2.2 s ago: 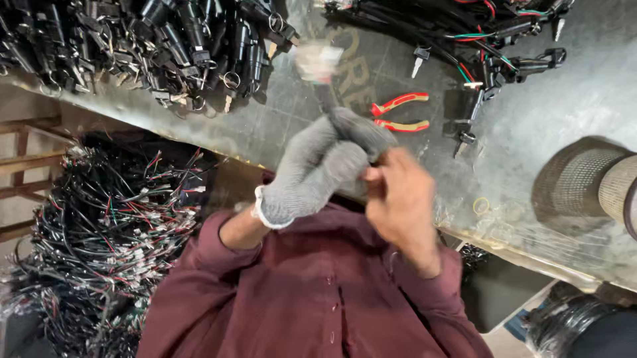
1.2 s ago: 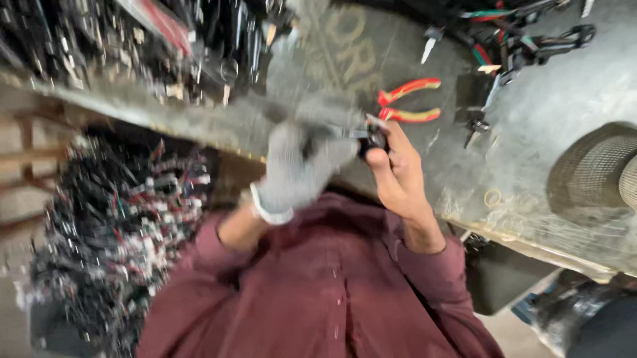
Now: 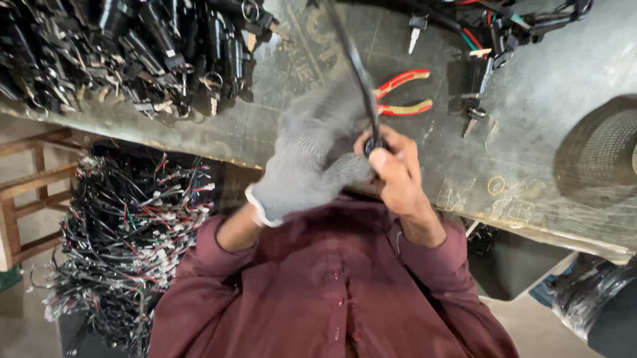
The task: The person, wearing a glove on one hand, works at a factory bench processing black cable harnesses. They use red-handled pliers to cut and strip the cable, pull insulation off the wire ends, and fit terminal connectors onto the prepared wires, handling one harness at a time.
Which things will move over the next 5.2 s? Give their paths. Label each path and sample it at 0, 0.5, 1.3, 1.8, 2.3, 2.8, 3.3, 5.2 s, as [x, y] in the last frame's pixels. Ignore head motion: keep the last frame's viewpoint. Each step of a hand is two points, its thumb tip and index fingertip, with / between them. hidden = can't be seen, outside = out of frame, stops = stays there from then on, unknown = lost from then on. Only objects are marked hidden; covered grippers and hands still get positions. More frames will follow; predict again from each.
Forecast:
red and yellow pliers: [383, 101] [383, 101] [383, 104] [371, 143] [369, 150] [374, 162] [370, 169] [373, 103]
black cable harness with key switch: [361, 80] [292, 163] [342, 80] [402, 106] [374, 92] [393, 102] [360, 167] hidden
left hand: [365, 161]/[373, 108] [357, 212]/[362, 197] [321, 136]/[331, 110] [337, 162]/[339, 121] [352, 174]/[333, 117] [321, 173]/[333, 132] [350, 203]/[362, 139] [368, 129]/[366, 67]
right hand: [376, 157]/[359, 150] [365, 206]/[332, 157] [373, 122]/[400, 97] [356, 141]/[369, 132] [353, 157]/[369, 138] [353, 163]/[374, 156] [342, 154]/[353, 148] unknown

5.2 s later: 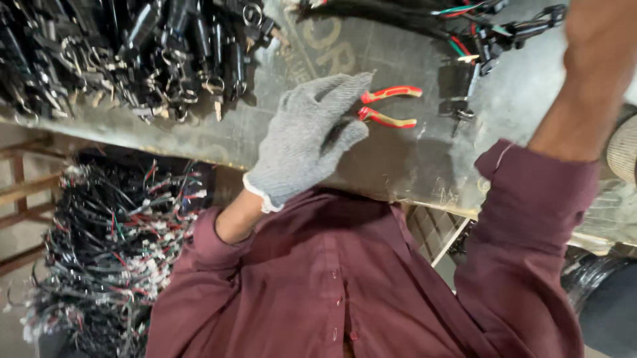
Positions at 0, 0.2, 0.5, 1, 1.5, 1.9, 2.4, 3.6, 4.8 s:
black cable harness with key switch: hidden [508, 53] [473, 99] [318, 185] [412, 220] [427, 201] [284, 140] [289, 108] [326, 81]
left hand: [366, 131]/[364, 71] [386, 129]/[376, 68] [374, 157]/[389, 146] [287, 137]/[276, 129] [407, 232]/[413, 216] [368, 203]/[374, 187] [340, 145]/[329, 123] [337, 160]/[326, 104] [333, 131]/[343, 117]

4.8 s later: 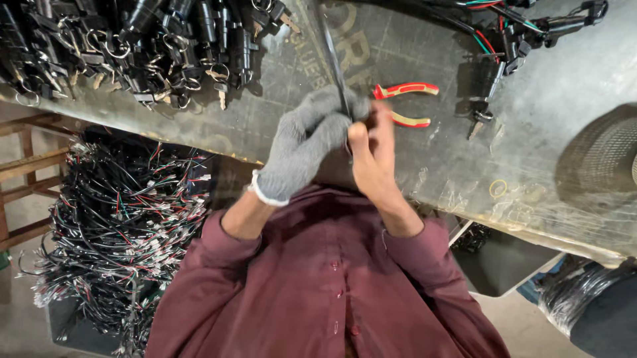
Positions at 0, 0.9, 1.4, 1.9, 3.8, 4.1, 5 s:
red and yellow pliers: [385, 101] [377, 134] [381, 147] [382, 158] [370, 112] stops
black cable harness with key switch: [336, 72] [404, 106] [401, 111] [400, 89] hidden hidden hidden
black cable harness with key switch: hidden hidden hidden hidden hidden [538, 99] [314, 178]
left hand: [341, 128]/[352, 112] [358, 180]/[351, 108] [357, 196]/[345, 127] [331, 167]/[339, 122] [354, 160]/[359, 110] [376, 161]/[379, 108] [282, 171]/[306, 154]
right hand: [357, 132]/[355, 115] [362, 140]/[368, 123] [358, 145]/[373, 132] [355, 156]/[385, 149] [557, 3]/outside [519, 72]/[539, 64] [341, 197]/[346, 189]

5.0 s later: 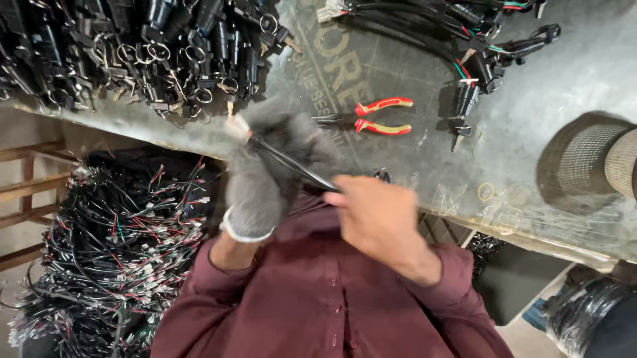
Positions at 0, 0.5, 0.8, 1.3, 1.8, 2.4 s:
black cable harness with key switch: [314, 179] [398, 245] [405, 223] [270, 126] [269, 147] [326, 111]
left hand: [287, 158]/[308, 145] [402, 240]/[406, 228] [388, 239]/[392, 220] [330, 147]/[331, 130] [352, 180]/[338, 152] [354, 169]/[357, 144]
right hand: [340, 197]/[344, 189] [469, 254]/[409, 235] [590, 250]/[523, 243] [348, 172]/[352, 142] [358, 174]/[354, 152] [362, 173]/[355, 176]

